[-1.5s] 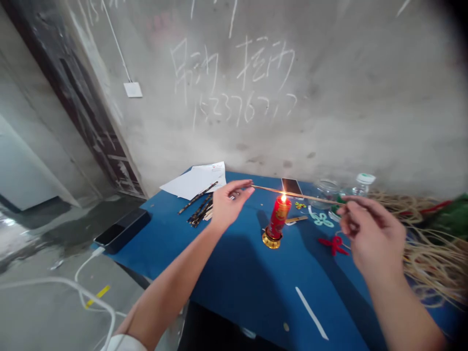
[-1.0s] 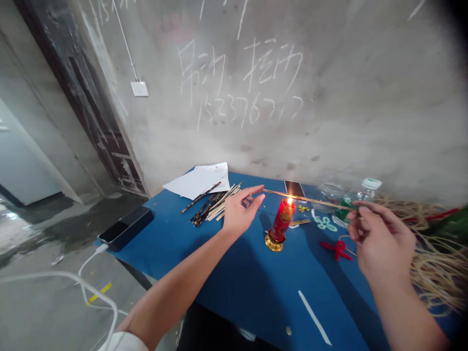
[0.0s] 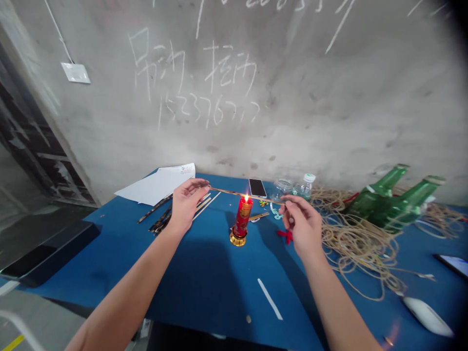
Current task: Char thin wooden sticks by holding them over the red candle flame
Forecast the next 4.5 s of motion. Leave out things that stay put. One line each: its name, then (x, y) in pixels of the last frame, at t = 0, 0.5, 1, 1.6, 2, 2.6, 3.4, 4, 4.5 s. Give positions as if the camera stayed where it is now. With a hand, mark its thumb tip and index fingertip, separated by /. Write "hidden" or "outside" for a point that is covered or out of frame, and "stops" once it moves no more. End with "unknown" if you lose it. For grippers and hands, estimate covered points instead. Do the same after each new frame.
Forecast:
thin wooden stick: (246, 195) (245, 195) (245, 195) (241, 195) (238, 194) (236, 193) (232, 192) stops
left hand: (210, 187)/(207, 184) (209, 186)/(206, 184) (207, 185)/(204, 183) (206, 184)/(203, 183) (203, 183)/(201, 182) (201, 182)/(198, 181) (196, 180)/(194, 179) stops
right hand: (287, 201)/(282, 199) (285, 202)/(283, 200) (284, 203)/(281, 201) (282, 203)/(280, 202) (282, 204)/(278, 202) (280, 203)/(276, 201) (276, 204)/(274, 202) stops

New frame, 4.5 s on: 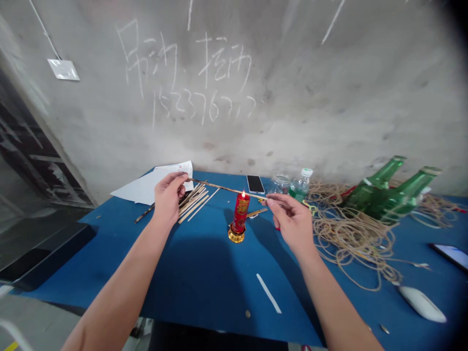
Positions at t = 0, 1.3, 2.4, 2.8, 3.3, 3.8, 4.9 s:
thin wooden stick: (224, 188) (224, 189) (217, 187) (215, 187) (213, 186) (220, 176) (224, 188)
left hand: (188, 176)/(186, 176) (185, 177)/(183, 177) (179, 176)/(175, 176) (177, 176)/(173, 176) (175, 175)/(171, 175) (178, 175)/(176, 173) (186, 178)/(183, 174)
right hand: (270, 200)/(267, 198) (273, 199)/(269, 197) (284, 194)/(276, 197) (286, 195)/(275, 196) (287, 194)/(276, 196) (293, 193)/(280, 194) (298, 192)/(284, 193)

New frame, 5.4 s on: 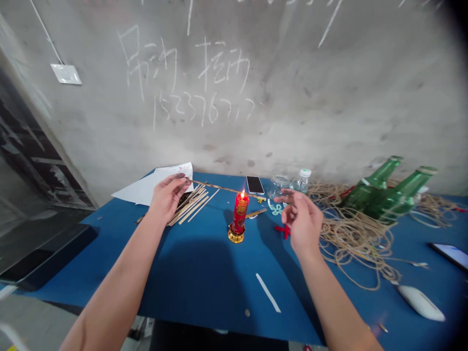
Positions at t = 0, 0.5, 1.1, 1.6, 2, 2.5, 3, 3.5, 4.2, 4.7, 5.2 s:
thin wooden stick: (224, 189) (225, 189) (230, 189) (234, 191) (237, 192) (240, 192) (245, 194) (248, 195) (249, 195) stops
left hand: (187, 179)/(184, 176) (187, 180)/(184, 176) (191, 181)/(187, 178) (195, 182)/(191, 179) (197, 182)/(194, 179) (199, 184)/(196, 180) (203, 185)/(200, 182) (207, 187)/(203, 183) (209, 189)/(204, 184) stops
right hand: (295, 193)/(282, 193) (296, 193)/(283, 194) (296, 193)/(283, 193) (297, 192)/(284, 193) (296, 193)/(283, 193) (297, 192)/(285, 193) (299, 193)/(288, 194) (301, 192)/(290, 195) (302, 192)/(291, 194) (290, 194)/(287, 193) (284, 196)/(287, 192)

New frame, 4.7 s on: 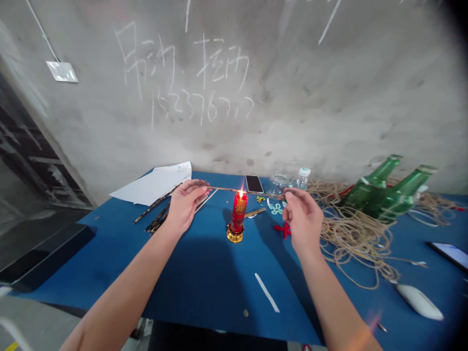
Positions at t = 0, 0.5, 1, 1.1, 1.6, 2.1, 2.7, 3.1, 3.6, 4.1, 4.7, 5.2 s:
thin wooden stick: (248, 192) (250, 193) (255, 192) (256, 192) (256, 193) (253, 193) (251, 192) (252, 192) (264, 192) (268, 193) (270, 192) (279, 192)
left hand: (207, 188)/(203, 183) (209, 191)/(203, 183) (215, 194)/(209, 184) (216, 195)/(211, 186) (217, 195)/(212, 186) (214, 195)/(208, 185) (212, 191)/(206, 184) (213, 193)/(207, 184) (221, 195)/(215, 188) (223, 196)/(219, 189) (222, 196)/(223, 189) (224, 199)/(229, 191)
right hand: (289, 193)/(286, 192) (284, 196)/(286, 191) (292, 194)/(295, 189) (294, 193)/(297, 189) (295, 193)/(299, 190) (291, 193)/(294, 190) (289, 194)/(292, 189) (289, 194)/(293, 188) (300, 191)/(305, 188) (306, 190)/(308, 189) (308, 189)/(310, 189) (315, 188)/(318, 189)

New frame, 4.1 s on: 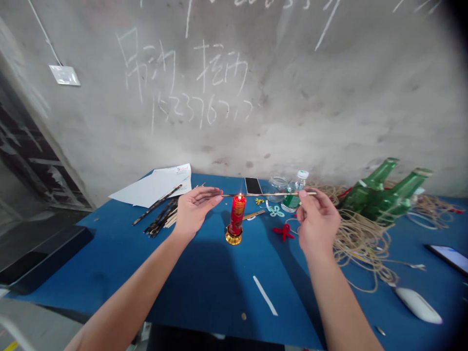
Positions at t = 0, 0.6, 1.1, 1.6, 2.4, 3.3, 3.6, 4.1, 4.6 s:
thin wooden stick: (265, 195) (267, 194) (277, 194) (280, 194) (270, 190) (260, 194) (273, 194) (284, 195) (285, 197)
left hand: (221, 198)/(218, 191) (220, 199)/(222, 191) (222, 201)/(228, 193) (217, 199)/(223, 194) (218, 198)/(221, 192) (217, 195)/(219, 188) (221, 200)/(226, 193) (217, 197)/(222, 192) (217, 196)/(222, 192)
right hand: (303, 192)/(305, 191) (305, 191)/(307, 192) (312, 190)/(315, 192) (315, 191)/(320, 192) (307, 191)/(308, 194) (298, 192)/(298, 198) (311, 190)/(308, 192) (321, 189)/(320, 192) (324, 190)/(324, 194)

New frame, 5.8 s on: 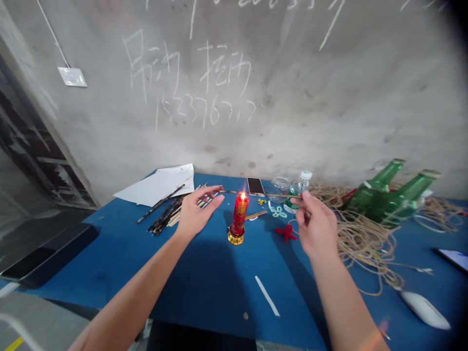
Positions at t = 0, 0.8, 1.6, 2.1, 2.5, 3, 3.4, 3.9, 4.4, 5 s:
thin wooden stick: (261, 194) (240, 193) (225, 191) (212, 186) (208, 184) stops
left hand: (221, 197)/(222, 189) (209, 186)/(206, 182) (202, 185)/(197, 182) (190, 179)/(186, 177) (187, 179)/(182, 177) stops
right hand: (304, 192)/(299, 199) (282, 198)/(278, 198) (270, 203)/(266, 200) (276, 200)/(269, 200) (279, 198)/(270, 201) (280, 198)/(270, 201) (280, 198)/(270, 201) (281, 197)/(270, 201) stops

